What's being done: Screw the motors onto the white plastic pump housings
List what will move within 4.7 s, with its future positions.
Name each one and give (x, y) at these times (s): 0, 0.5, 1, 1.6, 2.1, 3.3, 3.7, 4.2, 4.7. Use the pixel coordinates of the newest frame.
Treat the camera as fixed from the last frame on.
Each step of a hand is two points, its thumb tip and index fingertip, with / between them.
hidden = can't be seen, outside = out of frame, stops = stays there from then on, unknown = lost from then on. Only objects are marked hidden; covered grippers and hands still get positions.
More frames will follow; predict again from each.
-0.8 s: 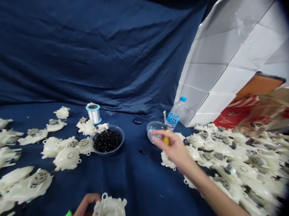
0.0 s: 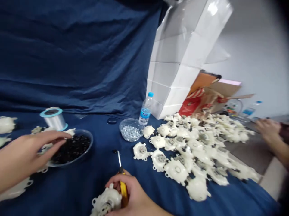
yellow-handled screwdriver: (122, 180) (123, 182) (123, 183) (136, 172) (134, 173) (127, 183) (126, 184) (126, 188) (130, 185)
white plastic pump housing with motor: (107, 203) (107, 205) (107, 207) (108, 203) (106, 211) outside outside outside (107, 214)
small black plastic clip: hidden hidden hidden hidden (122, 183) (115, 198) (114, 201) hidden hidden

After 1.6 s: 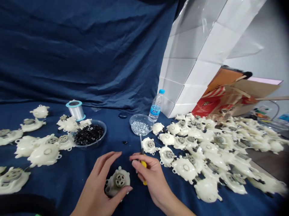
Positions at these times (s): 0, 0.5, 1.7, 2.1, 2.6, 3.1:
yellow-handled screwdriver: (144, 161) (142, 161) (135, 169) (134, 170) (134, 173) (138, 170)
white plastic pump housing with motor: (118, 182) (116, 188) (114, 195) (114, 198) (112, 203) (117, 188)
small black plastic clip: hidden (130, 167) (124, 179) (123, 182) hidden hidden
left hand: (123, 179)/(122, 157) (109, 200)/(117, 172) (108, 197)/(117, 175) (120, 199)/(123, 178) (116, 195)/(124, 191) (125, 185)/(128, 187)
right hand: (131, 161)/(129, 159) (126, 169)/(127, 160) (123, 182)/(121, 177) (122, 184)/(124, 180) (121, 188)/(129, 183) (126, 181)/(133, 175)

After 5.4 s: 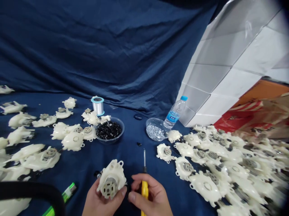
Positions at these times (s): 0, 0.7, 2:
yellow-handled screwdriver: (145, 184) (161, 119) (160, 124)
white plastic pump housing with motor: (112, 180) (97, 164) (100, 168)
small black plastic clip: hidden (112, 171) (116, 176)
left hand: (128, 185)/(118, 175) (113, 167)/(104, 163) (115, 171)/(107, 166)
right hand: (130, 194)/(133, 178) (152, 124)/(155, 119) (155, 122)/(156, 119)

